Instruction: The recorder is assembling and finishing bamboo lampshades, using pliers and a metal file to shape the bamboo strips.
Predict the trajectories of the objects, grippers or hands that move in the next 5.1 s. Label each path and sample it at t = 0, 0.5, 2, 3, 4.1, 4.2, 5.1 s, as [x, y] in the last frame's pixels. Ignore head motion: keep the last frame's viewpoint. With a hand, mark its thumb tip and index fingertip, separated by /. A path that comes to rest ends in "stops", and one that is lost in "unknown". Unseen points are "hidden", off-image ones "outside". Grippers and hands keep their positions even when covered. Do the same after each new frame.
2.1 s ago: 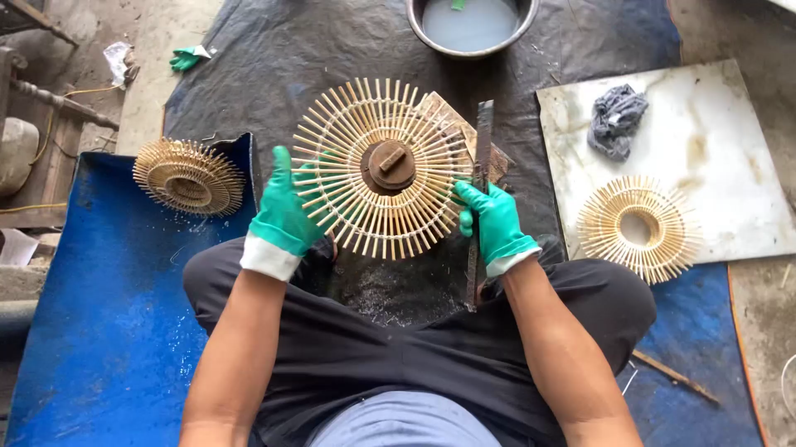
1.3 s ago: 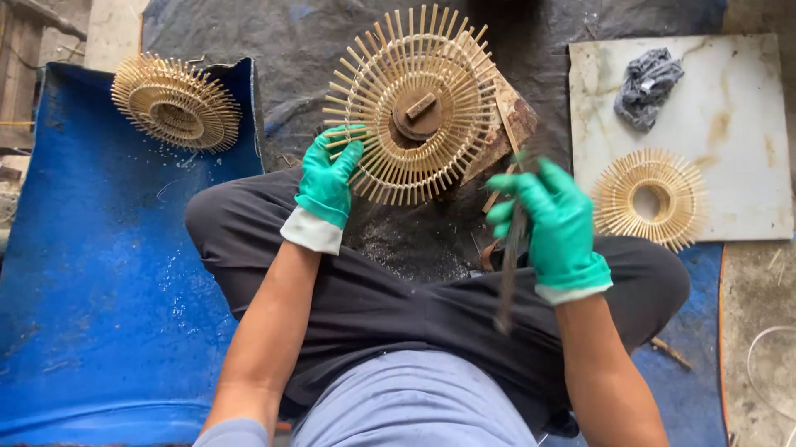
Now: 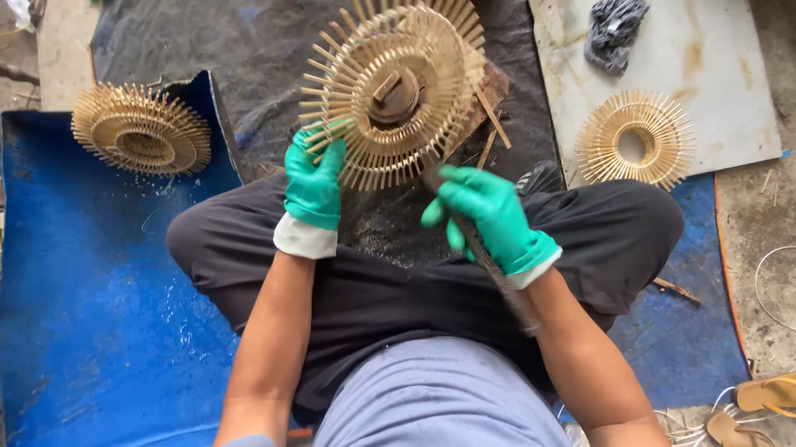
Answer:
large flat bamboo spoke ring: [393, 89] [376, 83] [386, 95] [378, 81] [384, 91] [391, 96] [381, 89]
long dark metal file: [470, 233] [456, 216] [464, 228] [460, 222] [454, 215] [459, 227] [459, 210]
left hand: [341, 143]/[334, 124] [330, 141]/[317, 121] [336, 146]/[327, 128] [333, 141]/[325, 125] [336, 147]/[328, 131] [340, 149]/[331, 128] [334, 144]/[324, 126]
right hand: [447, 188]/[436, 172] [444, 187]/[429, 169] [438, 202]/[422, 188] [434, 195]/[416, 181] [440, 185]/[427, 168] [434, 200]/[417, 186] [447, 180]/[434, 163]

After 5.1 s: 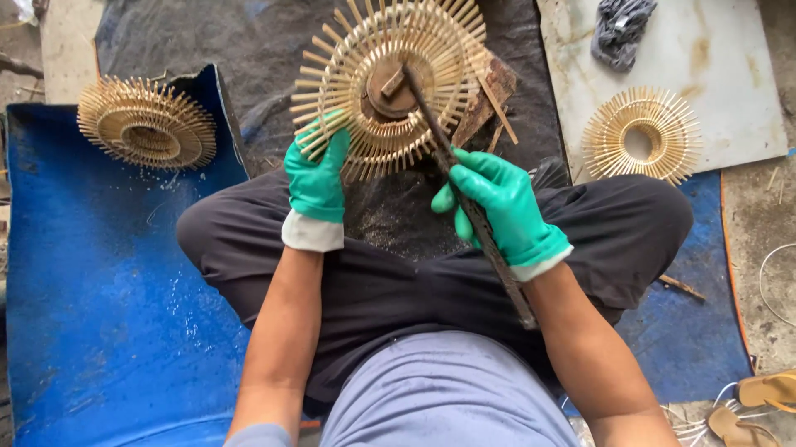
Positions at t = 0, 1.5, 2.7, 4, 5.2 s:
large flat bamboo spoke ring: [389, 82] [394, 79] [384, 76] [387, 76] [404, 73]
long dark metal file: [469, 202] [467, 218] [466, 201] [464, 209] [473, 206]
right hand: [458, 172]/[443, 156] [443, 189]/[426, 178] [456, 167]/[443, 152] [452, 176]/[436, 164] [458, 169]/[437, 160]

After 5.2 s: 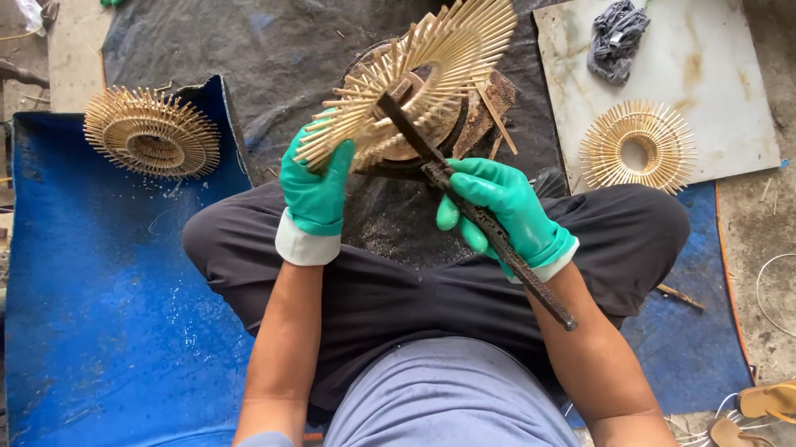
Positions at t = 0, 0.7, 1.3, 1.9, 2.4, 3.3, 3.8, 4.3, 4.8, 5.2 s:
large flat bamboo spoke ring: [408, 84] [378, 83] [384, 86] [390, 95] [385, 121] [408, 124] [419, 130] stops
long dark metal file: [476, 212] [470, 222] [475, 216] [470, 206] [531, 211] [469, 217] stops
left hand: [349, 146]/[331, 117] [334, 137]/[322, 121] [339, 141]/[329, 126] [347, 146]/[336, 132] [336, 159]/[328, 145] [337, 151]/[337, 141] [335, 139]/[340, 142] [337, 140]/[342, 139] [337, 138]/[344, 151] [337, 135]/[346, 144]
right hand: [461, 177]/[440, 168] [447, 188]/[430, 174] [458, 176]/[444, 168] [464, 176]/[451, 164] [512, 171]/[515, 156] [496, 144]/[487, 141] [484, 129]/[480, 132] [489, 129]/[486, 131] [481, 130]/[480, 132] [488, 130]/[485, 133]

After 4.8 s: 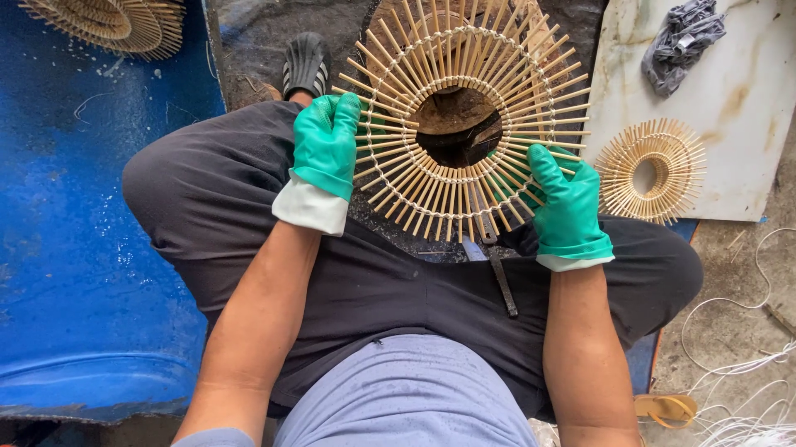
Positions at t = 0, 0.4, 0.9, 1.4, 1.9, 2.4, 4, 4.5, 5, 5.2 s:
large flat bamboo spoke ring: [459, 124] [464, 121] [413, 62] [417, 26] [447, 59] [455, 63] hidden hidden hidden hidden
long dark metal file: [491, 253] [491, 253] [491, 253] [504, 239] [532, 263] [527, 253] [465, 184] [565, 116] [542, 51] [526, 70]
left hand: [354, 98]/[358, 114] [356, 95]/[363, 106] [334, 78]/[337, 66] [346, 77]/[334, 50] [378, 108]/[366, 83] [377, 111]/[366, 85] unknown
right hand: [537, 152]/[530, 148] [543, 152]/[535, 149] [565, 142]/[542, 137] [482, 220]/[488, 193] [509, 215]/[491, 178] [498, 224]/[486, 184] [463, 207]/[467, 198] [537, 143]/[562, 130] [506, 117]/[514, 108] [662, 52]/[625, 55]

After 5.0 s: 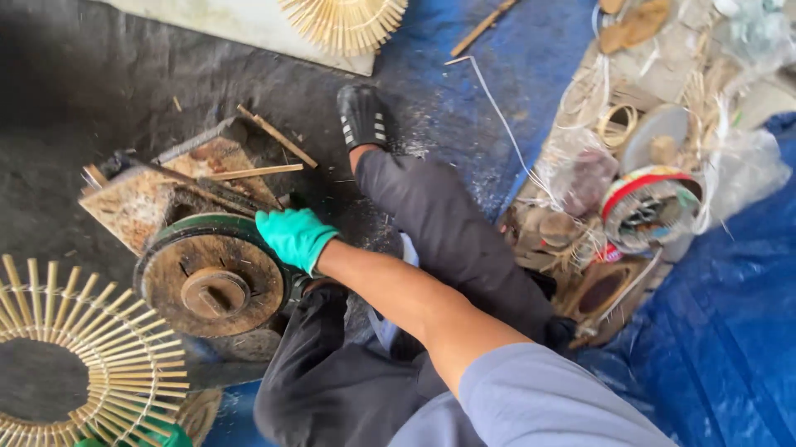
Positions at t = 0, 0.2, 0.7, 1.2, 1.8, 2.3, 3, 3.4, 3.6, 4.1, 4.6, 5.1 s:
long dark metal file: [205, 190] [226, 204] [226, 204] [226, 204] [226, 204] [226, 204] [226, 204] [226, 204] hidden hidden hidden hidden
right hand: [273, 231]/[264, 216] [253, 363]/[247, 335] unknown

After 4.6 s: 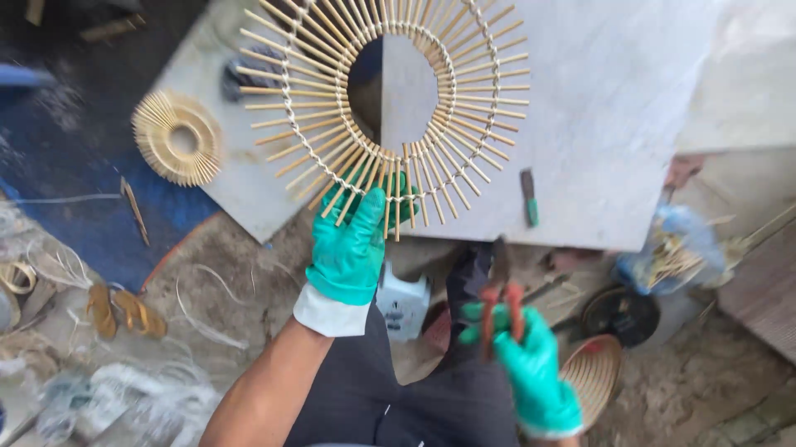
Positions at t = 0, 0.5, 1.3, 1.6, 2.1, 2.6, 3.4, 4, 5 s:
large flat bamboo spoke ring: [393, 92] hidden hidden outside hidden hidden hidden hidden hidden
red-handled pliers: [502, 296] outside outside outside outside outside outside outside outside
left hand: [377, 197]/[377, 178] outside outside outside unknown
right hand: [500, 330]/[495, 310] outside outside outside outside outside outside outside outside

